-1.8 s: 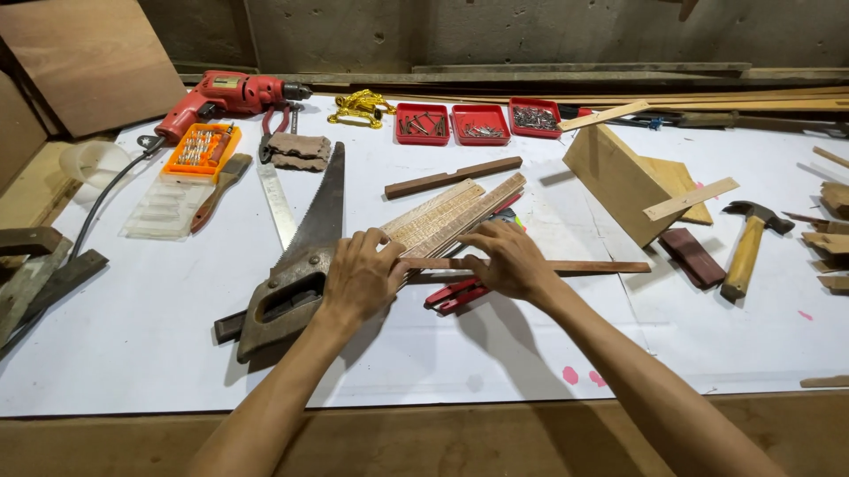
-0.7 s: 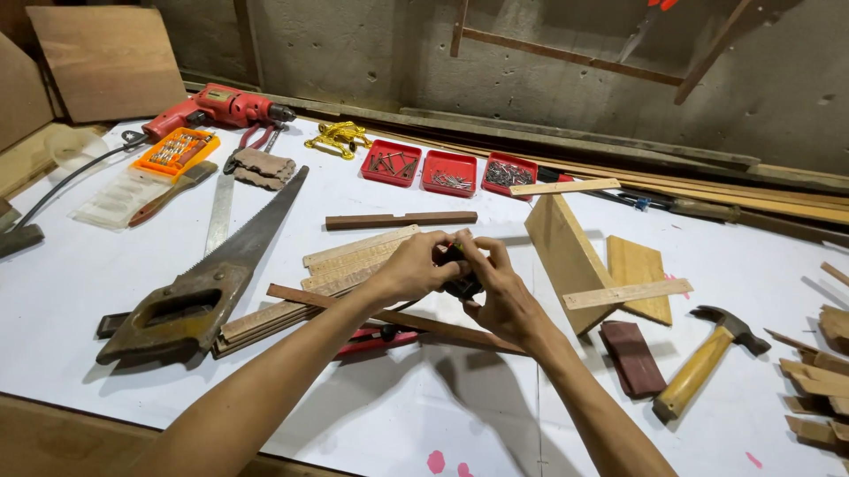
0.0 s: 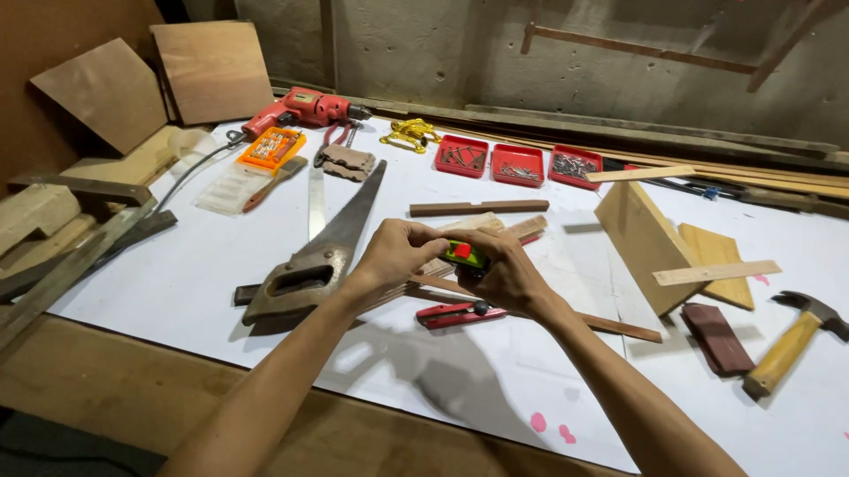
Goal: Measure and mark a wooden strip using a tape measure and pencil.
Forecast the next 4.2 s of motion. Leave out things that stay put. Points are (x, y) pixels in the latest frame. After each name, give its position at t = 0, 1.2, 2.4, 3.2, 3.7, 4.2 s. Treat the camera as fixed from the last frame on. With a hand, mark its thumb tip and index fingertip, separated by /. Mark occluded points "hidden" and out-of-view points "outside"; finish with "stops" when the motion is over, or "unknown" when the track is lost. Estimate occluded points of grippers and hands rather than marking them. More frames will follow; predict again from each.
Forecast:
green and black tape measure: (466, 258) (408, 277) (480, 285) (502, 275) (513, 276) (516, 268)
left hand: (445, 246)/(447, 244) (380, 274)/(385, 270) (379, 278)/(381, 279) (411, 263)/(419, 262) (429, 264)/(426, 264) (478, 253)/(473, 247)
right hand: (462, 276)/(441, 231) (401, 291)/(397, 271) (471, 287)/(474, 285) (491, 275)/(500, 275) (506, 275)/(509, 256) (547, 275)/(544, 262)

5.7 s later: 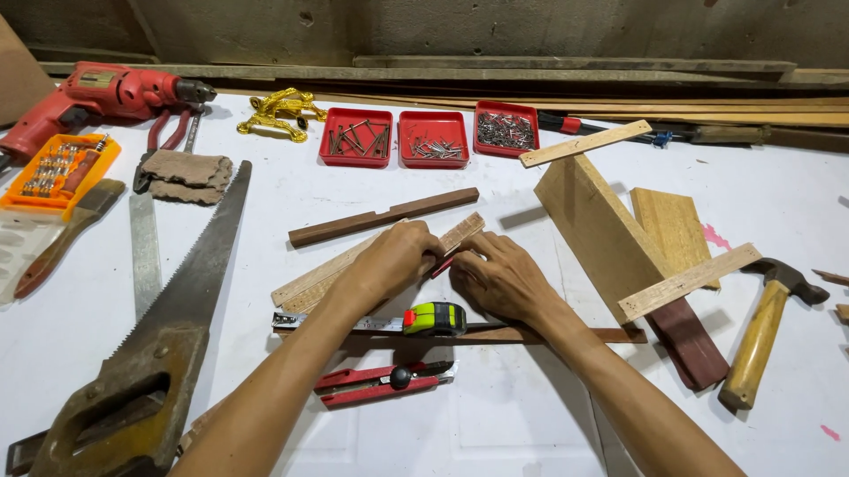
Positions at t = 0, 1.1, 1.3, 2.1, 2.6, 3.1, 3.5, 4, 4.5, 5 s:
green and black tape measure: (435, 319) (435, 319) (435, 319) (435, 319) (435, 319) (416, 326) (412, 314) (417, 319) (470, 325) (480, 324)
red pencil: (443, 266) (378, 320) (376, 349) (382, 345) (414, 319) (421, 273) (424, 256) (434, 265) (479, 274) (503, 258)
left hand: (433, 263)/(442, 255) (329, 322)/(325, 312) (332, 321)/(336, 313) (340, 318)/(334, 323) (331, 324)/(326, 321) (325, 323)/(314, 318) (297, 271)/(256, 245) (370, 293)/(380, 311) (369, 265)/(373, 271) (376, 253)/(379, 250)
right hand: (457, 276)/(455, 259) (364, 323)/(366, 314) (355, 344)/(365, 339) (363, 340)/(367, 333) (390, 326)/(377, 306) (402, 337)/(412, 307) (392, 325)/(403, 292) (394, 319)/(410, 298) (447, 337)/(459, 306) (472, 326)/(477, 294)

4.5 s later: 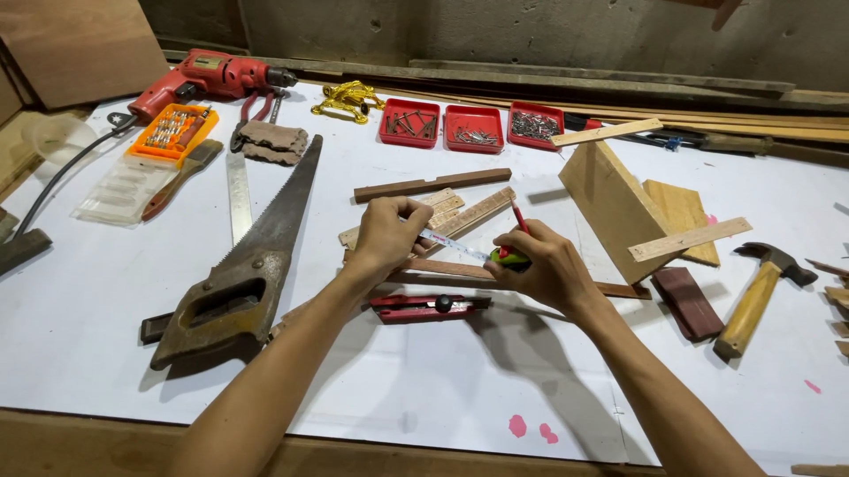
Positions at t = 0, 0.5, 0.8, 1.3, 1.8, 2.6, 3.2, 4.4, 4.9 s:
green and black tape measure: (511, 258) (520, 254) (519, 273) (535, 260) (538, 248) stops
red pencil: (520, 219) (541, 208) (520, 237) (535, 236) (547, 216) (505, 256) stops
hand saw: (257, 258) (257, 258) (257, 258) (257, 258) (257, 258) (257, 258) (257, 248) (327, 167) (330, 167)
left hand: (431, 208)/(431, 217) (443, 190)/(443, 192) (449, 187)/(450, 191) (443, 216)/(436, 238) (505, 242)/(510, 231) (466, 242)/(462, 245) (284, 308)/(261, 293) (343, 218)/(335, 193) (243, 288)/(235, 265)
right hand: (490, 270)/(501, 246) (512, 261)/(515, 240) (517, 241)/(502, 258) (525, 254)/(518, 250) (520, 260)/(529, 216) (493, 270)/(494, 242) (297, 288)/(272, 262) (354, 207)/(349, 183) (255, 272)/(242, 255)

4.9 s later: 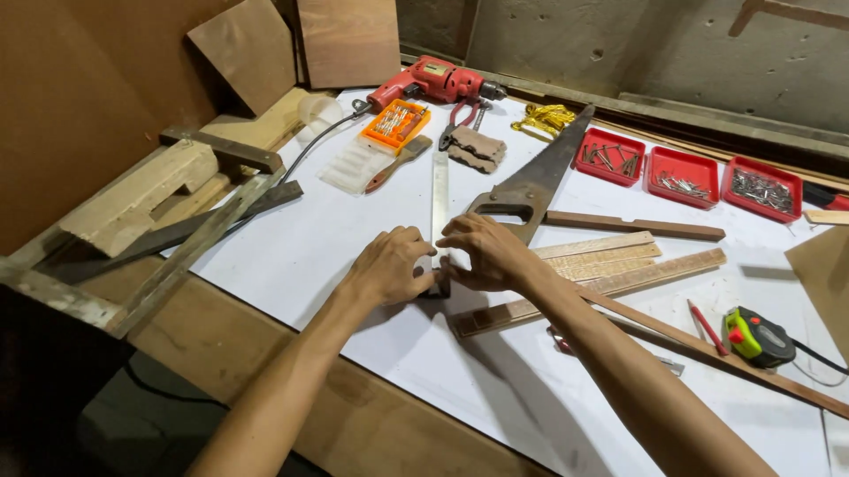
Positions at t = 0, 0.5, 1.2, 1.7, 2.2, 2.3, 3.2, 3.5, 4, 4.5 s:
long dark wooden strip: (683, 339) (683, 339) (683, 339) (702, 352) (705, 346) (705, 347) (715, 351) (706, 347) stops
red pencil: (707, 327) (707, 327) (707, 327) (707, 327) (707, 327) (707, 327) (707, 327) (678, 315) (628, 293) (619, 292)
steel try square with black handle: (440, 219) (421, 224) (555, 196) (578, 206) (575, 234) stops
left hand: (432, 277)/(429, 254) (397, 304)/(391, 288) (556, 249)/(540, 272) (569, 261)/(546, 262) (571, 271)/(554, 268) (571, 272)/(552, 271) (578, 269)/(552, 274) stops
right hand: (446, 266)/(438, 248) (415, 305)/(413, 287) (528, 318)/(532, 293) (586, 312)/(590, 297) (586, 305)/(586, 291) (586, 304)/(587, 292) (589, 311)/(589, 296) (677, 301)/(684, 296) (611, 288)/(606, 271) (585, 292)/(582, 289)

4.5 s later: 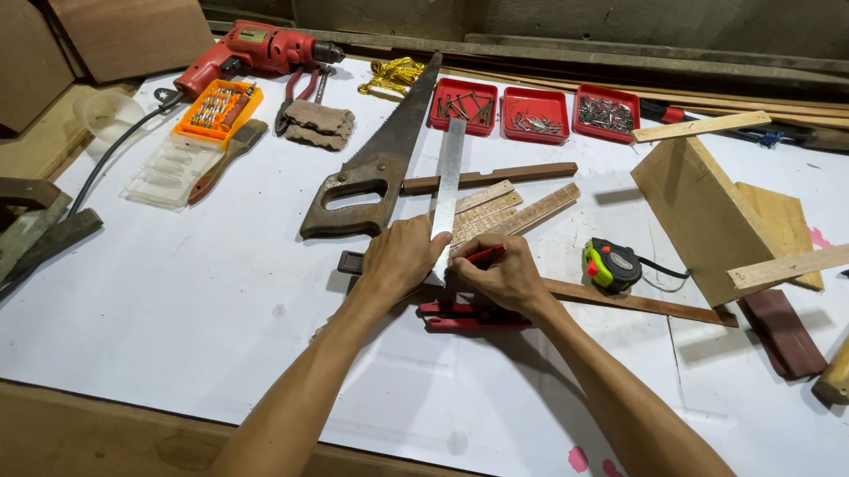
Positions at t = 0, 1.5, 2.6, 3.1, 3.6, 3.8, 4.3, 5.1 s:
red pencil: (483, 256) (506, 261) hidden (527, 272) (526, 281) stops
steel try square with black handle: (446, 199) (438, 177) (323, 257) (371, 246) (380, 245) (383, 241) (390, 241) (393, 243)
left hand: (449, 238)/(429, 247) (439, 224)/(419, 237) (389, 245)/(365, 253) (410, 255)/(398, 249) (411, 260)/(405, 254) (417, 257)/(413, 249) (425, 256)/(419, 246) (425, 255)/(425, 249)
right hand: (456, 261)/(455, 258) (480, 252)/(468, 244) (392, 259)/(398, 228) (488, 269)/(498, 240) (489, 285)/(489, 246) (487, 286)/(490, 245) (488, 285)/(492, 249) (486, 287)/(490, 252)

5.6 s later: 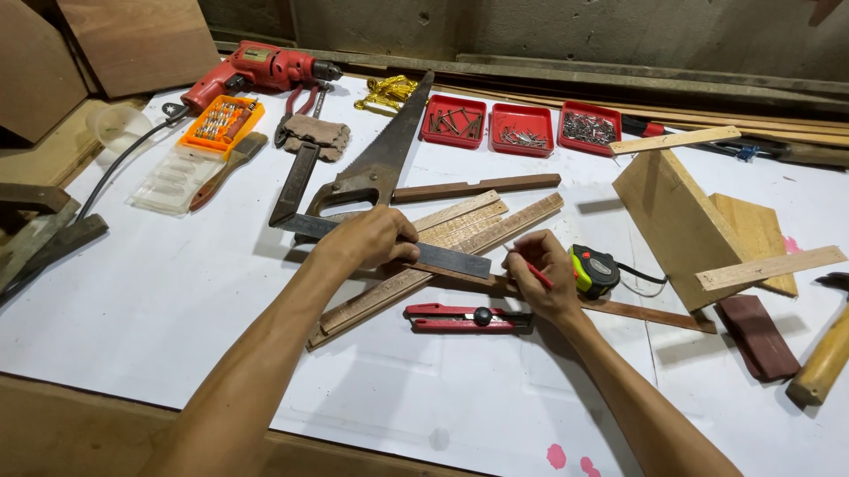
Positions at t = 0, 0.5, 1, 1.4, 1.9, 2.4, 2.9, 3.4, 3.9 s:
long dark wooden strip: (552, 294) (552, 294) (552, 294) (552, 294) (541, 293) (542, 283) (503, 281) (502, 275) (491, 277)
red pencil: (533, 270) (531, 275) (529, 274) (535, 272) (521, 263) (489, 269) (475, 275) (481, 270) (468, 274)
steel try square with black handle: (385, 244) (384, 244) (384, 245) (384, 246) (366, 239) (397, 225) (411, 236) (416, 236) (424, 199)
left hand: (416, 257)/(416, 253) (415, 257)/(413, 254) (416, 258)/(414, 252) (418, 259)/(414, 255) (400, 248)/(397, 241) (431, 192)/(420, 206) (427, 198)/(415, 211) (379, 314)/(368, 284) (416, 293)/(399, 263)
right hand: (514, 254)/(516, 250) (495, 270)/(507, 283) (491, 271)/(505, 284) (499, 264)/(513, 277) (498, 265)/(498, 256) (469, 275)/(467, 259) (448, 275)/(447, 259) (453, 270)/(453, 254) (441, 276)/(438, 256)

